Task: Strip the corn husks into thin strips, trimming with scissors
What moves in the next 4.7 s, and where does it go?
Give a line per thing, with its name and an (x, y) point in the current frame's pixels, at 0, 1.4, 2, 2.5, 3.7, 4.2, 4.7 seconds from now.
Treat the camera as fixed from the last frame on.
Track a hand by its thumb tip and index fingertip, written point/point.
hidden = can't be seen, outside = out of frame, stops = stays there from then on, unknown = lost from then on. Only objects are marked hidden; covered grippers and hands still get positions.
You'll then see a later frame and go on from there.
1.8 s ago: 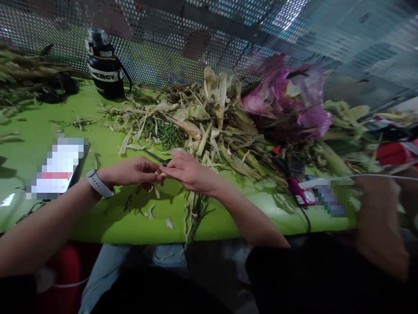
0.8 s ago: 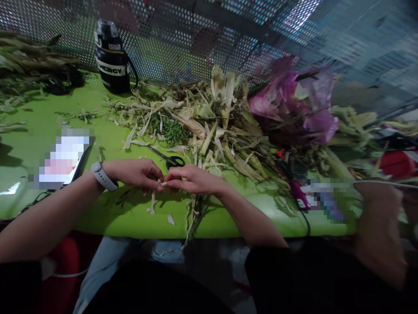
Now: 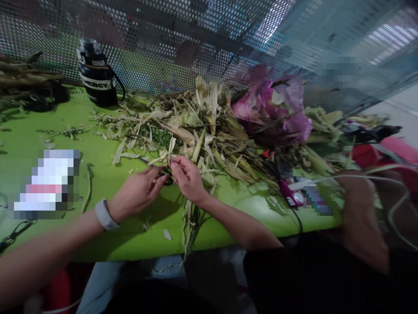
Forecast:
small knotted bundle of pale corn husk strips: (166, 161) (163, 160) (136, 129) (125, 126) (128, 130) (131, 132) (145, 149)
right hand: (170, 163)/(170, 169) (165, 164)/(165, 169) (194, 138)/(191, 136) (172, 150)/(172, 151) (161, 130)/(160, 127) (177, 151)/(180, 150) (162, 154)/(168, 155)

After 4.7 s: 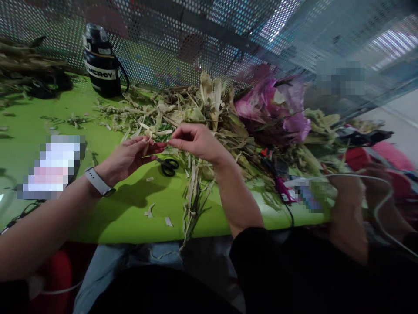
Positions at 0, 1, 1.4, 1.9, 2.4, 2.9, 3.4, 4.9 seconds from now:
small knotted bundle of pale corn husk strips: (151, 139) (154, 137) (156, 140) (161, 147) (160, 147) (159, 148) (156, 143) (138, 123)
left hand: (149, 139)/(152, 143) (150, 141)/(152, 142) (153, 147)/(157, 148) (157, 153)/(160, 154) (156, 152)/(159, 154) (159, 154)/(159, 156) (156, 149)/(153, 157) (141, 129)/(134, 137)
right hand: (168, 144)/(173, 145) (162, 147)/(164, 148) (169, 143)/(173, 144) (170, 140)/(175, 142) (171, 137)/(176, 140) (173, 134)/(177, 138) (173, 138)/(178, 141) (161, 152)/(156, 153)

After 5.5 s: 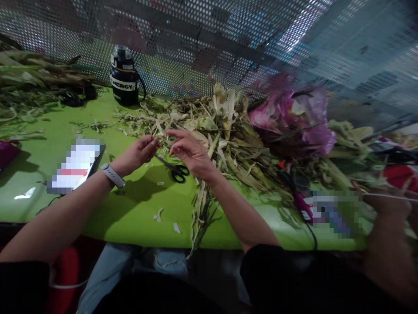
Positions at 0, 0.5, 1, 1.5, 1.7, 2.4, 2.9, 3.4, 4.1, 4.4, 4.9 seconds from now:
small knotted bundle of pale corn husk strips: (157, 134) (160, 144) (152, 134) (156, 138) (167, 148) (175, 155) (174, 155) (173, 156) (174, 162) stops
left hand: (160, 142)/(156, 149) (158, 153)/(156, 157) (150, 138)/(150, 143) (154, 141)/(156, 145) (164, 153)/(166, 156) (172, 162)/(170, 164) (171, 159)/(170, 162) (171, 161)/(172, 163) (174, 165)/(174, 169) stops
right hand: (174, 148)/(172, 155) (166, 163)/(170, 176) (194, 140)/(197, 152) (193, 145)/(199, 154) (186, 143)/(192, 152) (186, 140)/(192, 144) (180, 159)/(180, 150) (180, 165)/(183, 164) (180, 171)/(179, 171) (177, 167)/(176, 169) (176, 166)/(177, 169)

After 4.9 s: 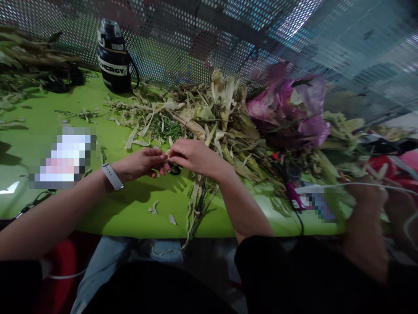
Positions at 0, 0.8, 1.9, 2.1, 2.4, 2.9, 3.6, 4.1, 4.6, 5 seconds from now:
small knotted bundle of pale corn husk strips: (167, 155) (168, 154) (170, 152) (168, 149) (170, 147) (165, 139) (164, 141) (176, 144) (161, 147) (153, 149)
left hand: (170, 158)/(169, 163) (167, 158)/(168, 161) (169, 155)/(168, 158) (168, 148)/(165, 159) (172, 151)/(168, 158) (166, 144)/(160, 152) (159, 148)/(160, 153) (165, 152)/(167, 161) unknown
right hand: (170, 158)/(172, 160) (169, 152)/(169, 152) (173, 152)/(172, 154) (172, 152)/(171, 154) (173, 150)/(173, 152) (181, 150)/(182, 153) (211, 129)/(206, 137) (182, 141)/(182, 145) (218, 122)/(216, 131) (256, 96)/(248, 110)

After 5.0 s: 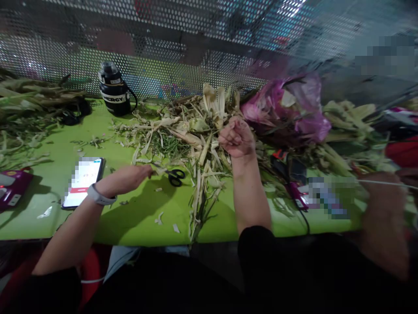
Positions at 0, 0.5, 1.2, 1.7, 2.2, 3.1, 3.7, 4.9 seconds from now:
small knotted bundle of pale corn husk strips: (155, 168) (169, 169) (158, 158) (151, 155) (151, 156) (183, 200) (145, 147) (150, 154)
left hand: (150, 176)/(152, 180) (163, 174)/(162, 181) (155, 160)/(151, 165) (153, 157)/(148, 165) (148, 162)/(150, 165) (165, 195)/(171, 200) (144, 150)/(143, 155) (149, 157)/(148, 163)
right hand: (234, 122)/(232, 130) (183, 152)/(175, 140) (160, 164)/(162, 163) (158, 163)/(158, 165) (154, 167)/(160, 174) (177, 157)/(181, 162) (176, 150)/(177, 160) (156, 173)/(162, 181)

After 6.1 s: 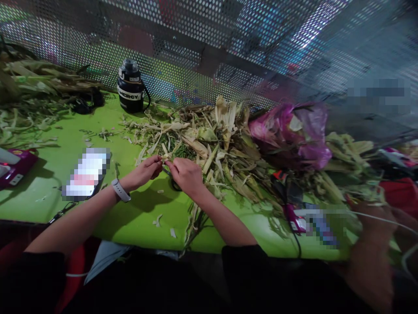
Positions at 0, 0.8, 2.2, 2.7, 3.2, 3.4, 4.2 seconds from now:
small knotted bundle of pale corn husk strips: (165, 160) (167, 157) (157, 152) (169, 157) (168, 160) (167, 161) (155, 147)
left hand: (163, 163)/(163, 168) (166, 161)/(162, 169) (157, 156)/(153, 162) (167, 162)/(164, 168) (170, 166)/(169, 172) (170, 166)/(168, 172) (153, 152)/(153, 157)
right hand: (167, 164)/(174, 171) (167, 162)/(172, 169) (169, 172)/(174, 178) (177, 157)/(172, 158) (169, 161)/(168, 158) (168, 162)/(167, 159) (165, 172)/(166, 176)

